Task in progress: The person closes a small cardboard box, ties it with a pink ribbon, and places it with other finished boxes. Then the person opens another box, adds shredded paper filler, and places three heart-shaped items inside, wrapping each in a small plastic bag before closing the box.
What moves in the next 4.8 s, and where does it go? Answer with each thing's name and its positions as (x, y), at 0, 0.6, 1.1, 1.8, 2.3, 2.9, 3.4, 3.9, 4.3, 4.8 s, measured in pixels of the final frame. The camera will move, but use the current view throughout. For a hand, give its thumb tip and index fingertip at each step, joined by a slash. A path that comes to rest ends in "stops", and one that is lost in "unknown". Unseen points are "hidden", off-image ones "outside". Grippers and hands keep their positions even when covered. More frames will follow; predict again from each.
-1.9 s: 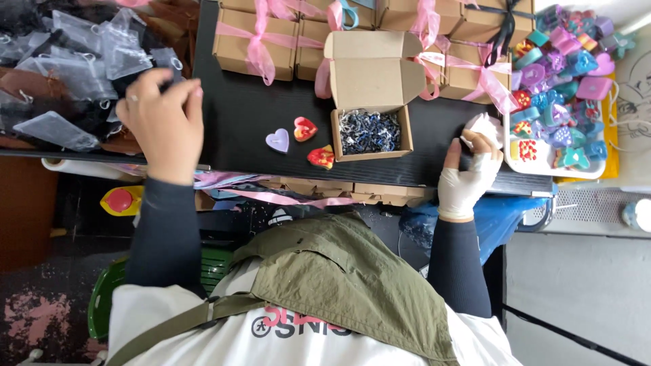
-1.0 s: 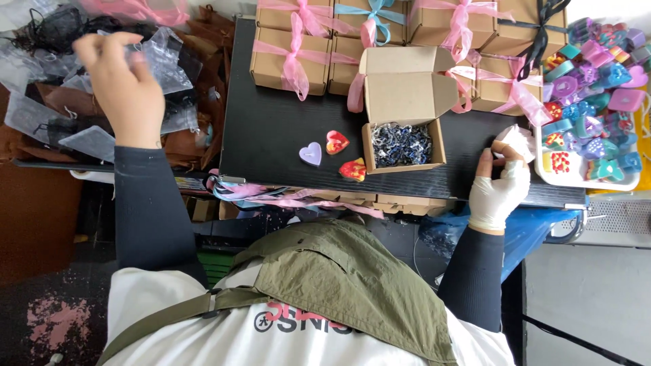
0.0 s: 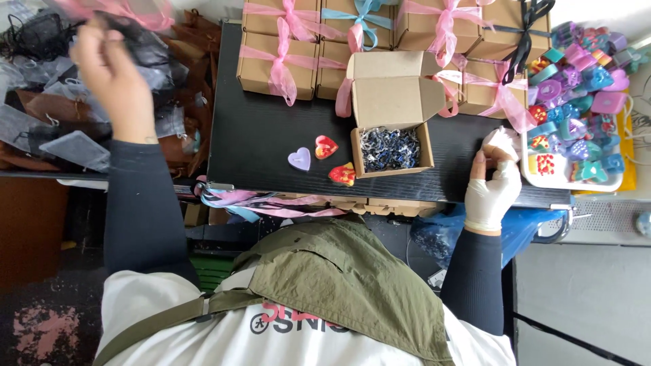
red and yellow heart candle: (343, 175) (343, 175) (343, 175) (343, 175) (343, 175) (343, 175) (337, 169) (409, 190) (420, 186) (426, 198)
black organza pouch: hidden hidden hidden (383, 199) (366, 207) (350, 219) (302, 189) (322, 195) (357, 197) (385, 201)
left hand: (112, 41)/(116, 42) (171, 60)/(146, 63) (155, 54)/(150, 66) (370, 203)/(364, 191) (343, 166)/(344, 171) (363, 248)/(373, 216) (308, 194)/(296, 181) (335, 192)/(318, 187) (367, 200)/(351, 193) (373, 212)/(379, 188)
right hand: (481, 153)/(487, 148) (463, 157)/(472, 150) (460, 164)/(470, 156) (389, 204)/(407, 186) (391, 245)/(407, 226) (384, 240)/(395, 219) (343, 185)/(336, 156) (407, 212)/(412, 151) (419, 198)/(421, 152) (404, 235)/(426, 167)

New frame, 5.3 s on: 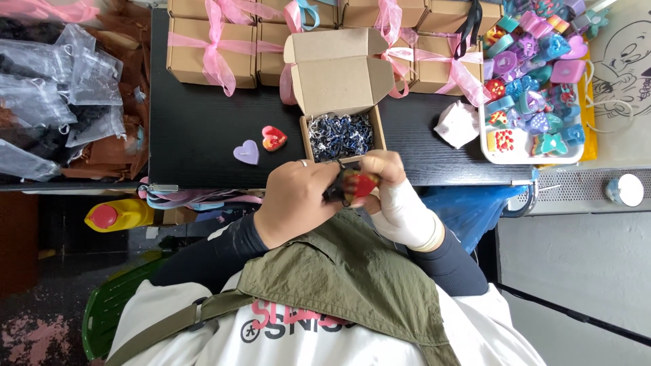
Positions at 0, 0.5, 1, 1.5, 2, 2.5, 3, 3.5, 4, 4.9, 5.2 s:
red and yellow heart candle: (360, 185) (345, 174) (345, 187) (350, 196) (352, 218) (345, 189) (340, 194) (363, 187) (359, 169) (343, 155) (342, 155)
black organza pouch: (342, 186) (335, 177) (337, 187) (346, 193) (354, 207) (350, 179) (344, 186) (366, 185) (363, 165) (347, 144) (345, 144)
left hand: (339, 202)/(334, 179) (358, 196)/(338, 174) (360, 208)/(355, 168) (363, 233)/(368, 191) (349, 203)/(360, 206) (345, 178)/(334, 178) (309, 169)/(329, 147) (356, 191)/(371, 174) (366, 192)/(351, 164) (323, 170)/(323, 164) (324, 169)/(325, 163)
right hand: (353, 196)/(359, 164) (343, 195)/(356, 157) (356, 203)/(354, 206) (363, 198)/(362, 204) (374, 212)/(382, 216) (359, 175)/(382, 143) (380, 178)/(390, 146) (432, 179)/(436, 158) (356, 164)/(379, 120) (338, 144)/(348, 116) (335, 144)/(349, 113)

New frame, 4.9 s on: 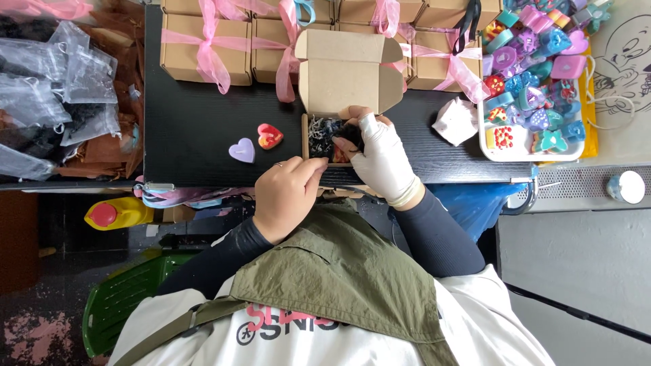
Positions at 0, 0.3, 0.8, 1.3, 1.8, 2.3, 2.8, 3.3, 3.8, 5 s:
red and yellow heart candle: (342, 154) (341, 154) (348, 144) (347, 153) (331, 146) (327, 152) stops
red and pink heart candle: (270, 136) (270, 136) (270, 136) (270, 136) (270, 136) (270, 136) (270, 136) (270, 136) (314, 171) (364, 213)
black organza pouch: (346, 142) (344, 142) (351, 141) (346, 148) (337, 138) (327, 141) (329, 143) stops
left hand: (322, 169)/(322, 163) (323, 168)/(323, 162) (323, 172)/(330, 164) (342, 169)/(321, 144) (329, 163)/(311, 150) (324, 164)/(313, 166) (330, 171)/(315, 166) (284, 162)/(255, 118) (317, 186)/(310, 146) (328, 166)/(319, 131)
right hand: (337, 143)/(347, 114) (334, 142)/(348, 111) (357, 126)/(365, 102) (358, 127)/(359, 105) (330, 139)/(335, 103) (321, 145)/(326, 116) (345, 146)/(346, 132) (391, 153)/(396, 153) (371, 169)/(373, 145) (367, 235)/(372, 178)

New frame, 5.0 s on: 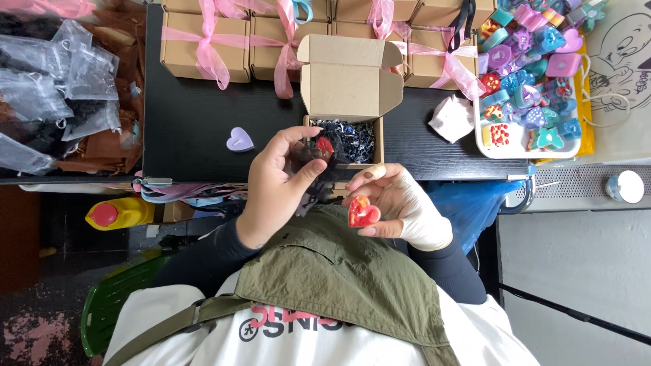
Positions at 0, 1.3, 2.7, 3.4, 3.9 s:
red and pink heart candle: (363, 212) (370, 225) (363, 197) (333, 191) (326, 226)
black organza pouch: (316, 161) (334, 225) (338, 194) (328, 190) (336, 218)
left hand: (327, 166)/(319, 131) (323, 200)/(323, 207) (331, 211)/(334, 174) (345, 217)/(341, 183) (332, 194)/(338, 208)
right hand: (365, 234)/(371, 178) (382, 241)/(359, 174) (361, 225)/(375, 173) (347, 219)/(341, 206) (371, 223)/(381, 221)

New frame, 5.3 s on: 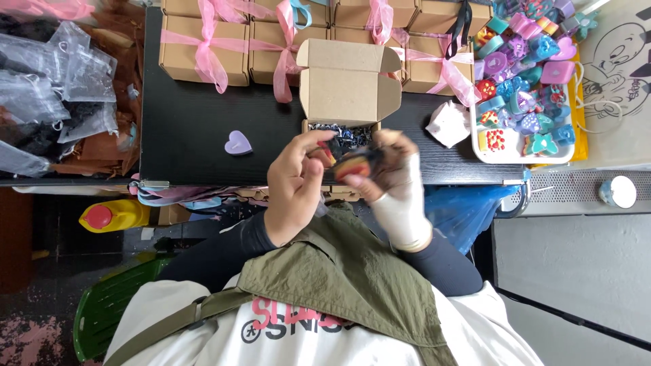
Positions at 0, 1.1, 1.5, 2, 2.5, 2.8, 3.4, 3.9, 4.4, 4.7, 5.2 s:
red and pink heart candle: (352, 168) (354, 159) (359, 156) (355, 157) (356, 162) (358, 165) (361, 161) stops
lavender heart candle: (238, 143) (238, 143) (238, 143) (238, 143) (238, 143) (238, 143) (238, 143) (241, 140) (244, 138) (333, 199) (378, 195)
black organza pouch: (355, 164) (353, 153) (358, 150) (358, 152) (358, 158) (359, 161) (363, 157) stops
open cardboard box with shredded paper: (341, 124) (346, 122) (345, 121) (346, 123) (353, 123) stops
left hand: (318, 153)/(328, 137) (333, 176)/(329, 169) (354, 161)/(351, 151) (346, 161)/(337, 161) (349, 156)/(350, 152) (348, 160)/(347, 158) (352, 158)/(354, 145) (281, 141)/(270, 128) (262, 152)/(242, 128) (336, 220)/(343, 173) (324, 174)/(324, 132)
right hand: (349, 180)/(380, 134) (349, 158)/(347, 127) (373, 143)/(378, 119) (355, 170)/(359, 132) (354, 176)/(364, 141) (354, 174)/(360, 147) (359, 171)/(369, 145) (358, 188)/(371, 154) (366, 178)/(389, 157) (364, 199)/(357, 161) (382, 218)/(384, 154)

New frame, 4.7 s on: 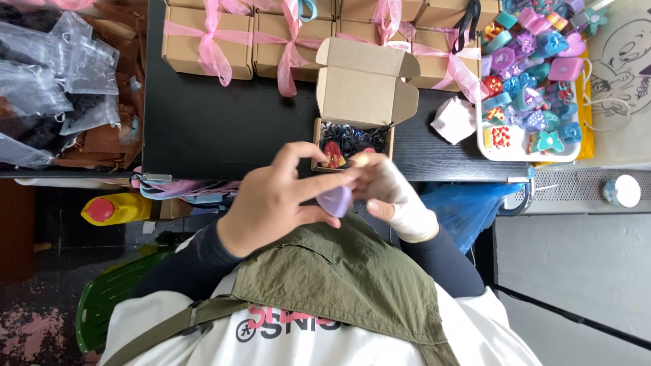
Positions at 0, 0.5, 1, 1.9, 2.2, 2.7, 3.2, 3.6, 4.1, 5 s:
lavender heart candle: (335, 200) (380, 196) (380, 202) (368, 203) (365, 214) (376, 211) (366, 219) (354, 210) (330, 200) (325, 203)
sheer white organza pouch: hidden (316, 193) (319, 179) (331, 196) (325, 234) (330, 224) (335, 216) (336, 205) (328, 199) (331, 201)
left hand: (337, 220)/(345, 174) (326, 175)/(325, 132) (325, 185)/(324, 150) (339, 219)/(336, 165) (308, 203)/(338, 201) (329, 200)/(323, 204) (348, 251)/(362, 209) (339, 220)/(346, 191) (342, 220)/(340, 188) (319, 167)/(342, 152)
right hand: (366, 200)/(359, 162) (383, 219)/(386, 155) (382, 224)/(389, 163) (361, 234)/(381, 174) (368, 241)/(379, 172) (376, 239)/(388, 172) (356, 242)/(379, 200) (347, 242)/(363, 192) (337, 228)/(343, 206) (351, 194)/(365, 172)

